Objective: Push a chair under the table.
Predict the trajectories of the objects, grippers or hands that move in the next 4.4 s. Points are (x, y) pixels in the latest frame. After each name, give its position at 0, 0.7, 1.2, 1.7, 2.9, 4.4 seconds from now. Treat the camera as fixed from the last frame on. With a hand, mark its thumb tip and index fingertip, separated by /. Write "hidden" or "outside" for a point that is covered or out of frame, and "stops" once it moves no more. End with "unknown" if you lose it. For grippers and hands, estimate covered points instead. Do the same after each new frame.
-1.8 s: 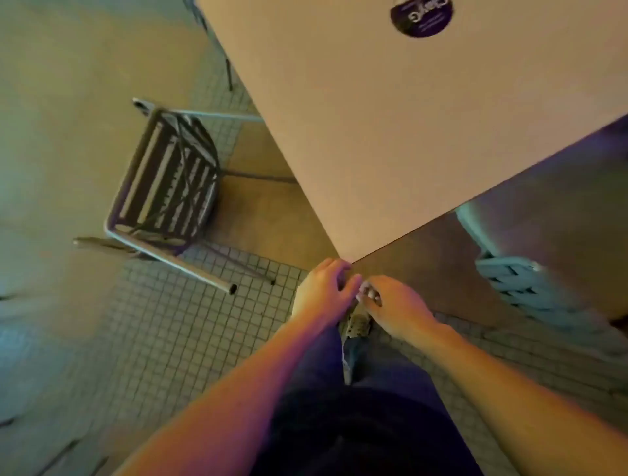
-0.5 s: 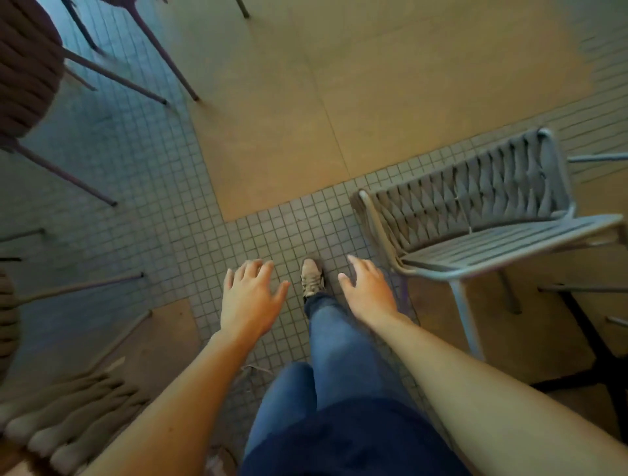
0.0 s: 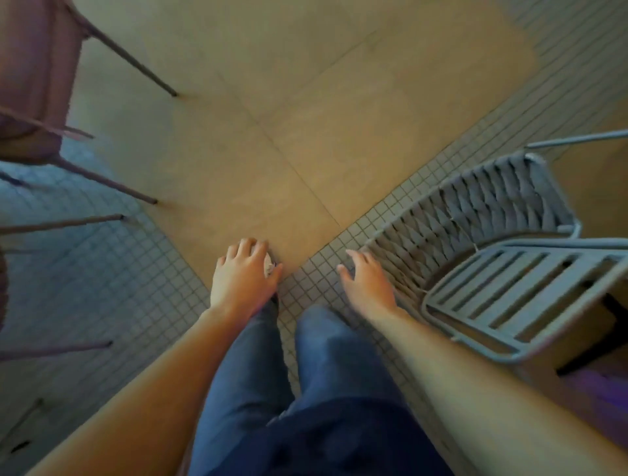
woven chair with bare slatted seat: (491, 265) (491, 265) (491, 265) (491, 265) (507, 254) (555, 252)
left hand: (281, 265)/(264, 245) (418, 80)/(419, 67) (496, 122)/(487, 123) (468, 185)/(457, 186) (497, 156)/(500, 158) outside
right hand: (341, 264)/(349, 248) (427, 161)/(433, 172) (450, 197)/(442, 204) (410, 240)/(410, 239) (411, 232)/(400, 235) (476, 311)/(461, 357)

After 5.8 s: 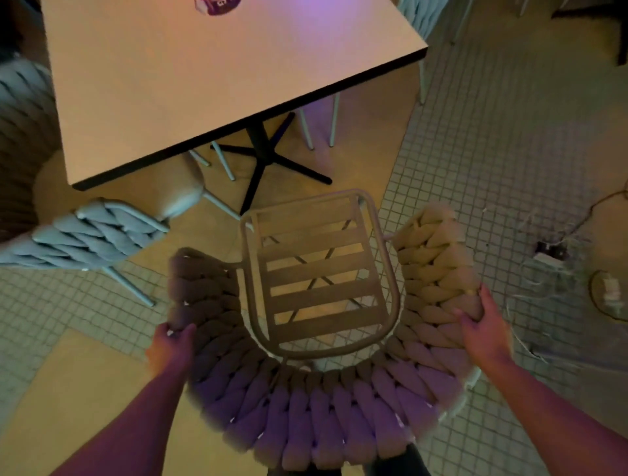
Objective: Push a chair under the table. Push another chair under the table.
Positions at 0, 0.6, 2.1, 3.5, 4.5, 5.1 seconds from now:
woven chair with bare slatted seat: (319, 324) (335, 302) (323, 268) (323, 266) (383, 158) (383, 158)
left hand: (193, 327)/(174, 331) (214, 327)/(193, 331) (207, 300)/(189, 307) (208, 294)/(183, 299) (552, 103)/(519, 107) outside
right hand: (455, 311)/(482, 285) (464, 281)/(484, 252) (437, 222)/(449, 193) (437, 219)/(449, 198) outside outside

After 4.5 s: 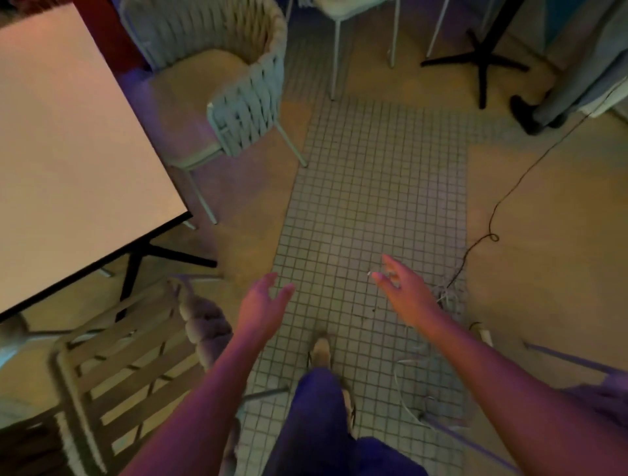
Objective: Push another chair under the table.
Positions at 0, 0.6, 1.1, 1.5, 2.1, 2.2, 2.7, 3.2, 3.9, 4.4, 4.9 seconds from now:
woven chair with seat cushion: (206, 88) (206, 88) (206, 88) (211, 39) (212, 41) (214, 45) (227, 58) (252, 94) (250, 108) (252, 110) (254, 116)
left hand: (290, 285)/(276, 275) (281, 92)/(271, 103) (250, 30)/(241, 49) (217, 58)/(213, 81) (231, 81)/(234, 105) (234, 75)/(237, 95) (255, 93)/(254, 103) (276, 131)/(275, 145) (271, 143)/(272, 161) (275, 142)/(276, 160) (276, 142)/(277, 162)
right hand: (373, 272)/(382, 254) (369, 77)/(375, 76) outside outside outside outside outside (228, 25)/(206, 20) (221, 33)/(200, 29) stops

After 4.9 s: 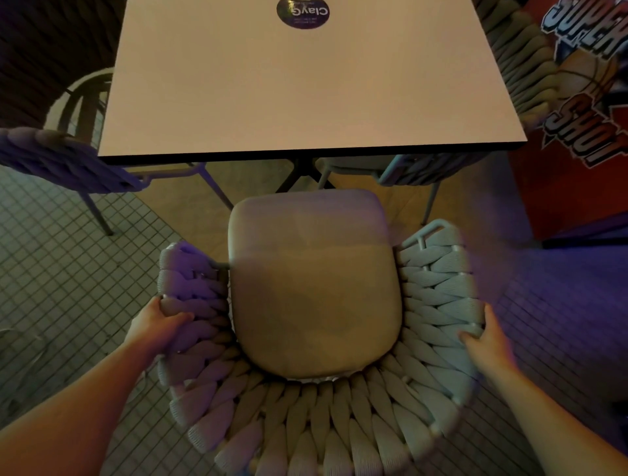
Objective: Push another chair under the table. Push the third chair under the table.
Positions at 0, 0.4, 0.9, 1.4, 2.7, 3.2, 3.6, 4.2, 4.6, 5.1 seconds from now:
woven chair with seat cushion: (314, 319) (319, 318) (319, 318) (319, 318) (332, 317) (336, 320) (328, 321) (328, 321) hidden hidden
left hand: (196, 314)/(177, 304) (185, 309)/(169, 295) (6, 316)/(26, 312) (69, 309)/(78, 289) (209, 313)/(190, 304) (211, 313)/(192, 305) (169, 289)/(160, 291) outside outside outside
right hand: (457, 332)/(484, 304) (402, 299)/(419, 280) (240, 287)/(264, 278) (281, 288)/(311, 272) (471, 337)/(498, 298) (475, 342)/(502, 307) (422, 302)/(461, 289) outside/(9, 133) outside outside

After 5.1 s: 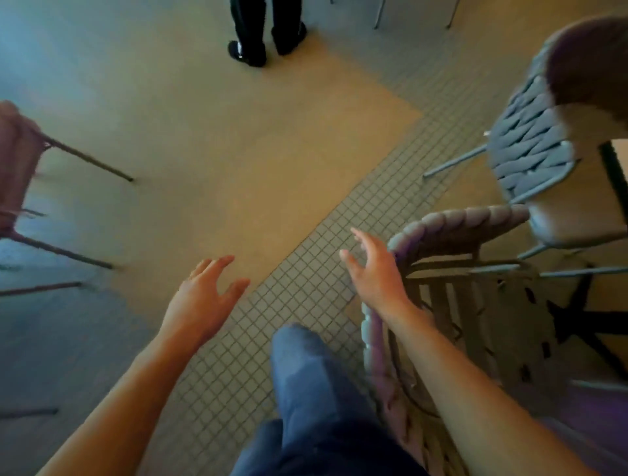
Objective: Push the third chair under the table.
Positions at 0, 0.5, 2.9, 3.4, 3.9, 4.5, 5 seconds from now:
woven chair with seat cushion: (564, 147) (564, 147) (582, 140) (587, 145) (607, 135) (600, 136) (612, 150)
left hand: (245, 277)/(231, 253) (330, 58)/(327, 50) outside outside outside outside outside
right hand: (341, 249)/(351, 226) (384, 87)/(402, 84) unknown

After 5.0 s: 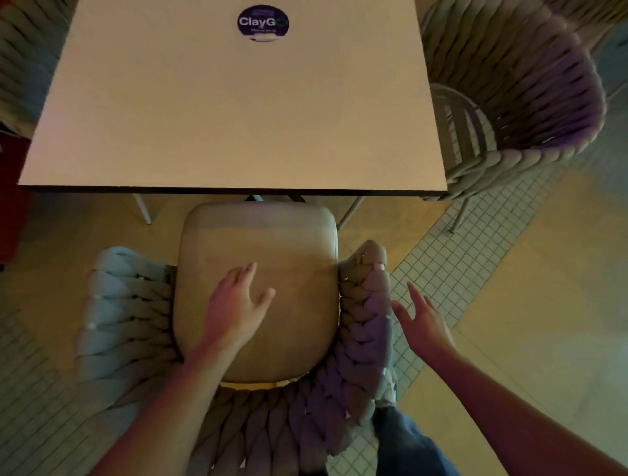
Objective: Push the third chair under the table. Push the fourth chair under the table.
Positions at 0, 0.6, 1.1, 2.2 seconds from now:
woven chair with bare slatted seat: (500, 113) (500, 113) (500, 113) (496, 101)
left hand: (270, 285)/(250, 259) (494, 251)/(470, 237) (529, 149)/(505, 155) (572, 121)/(556, 147)
right hand: (393, 300)/(408, 280) (616, 258)/(603, 236) outside (538, 32)/(522, 18)

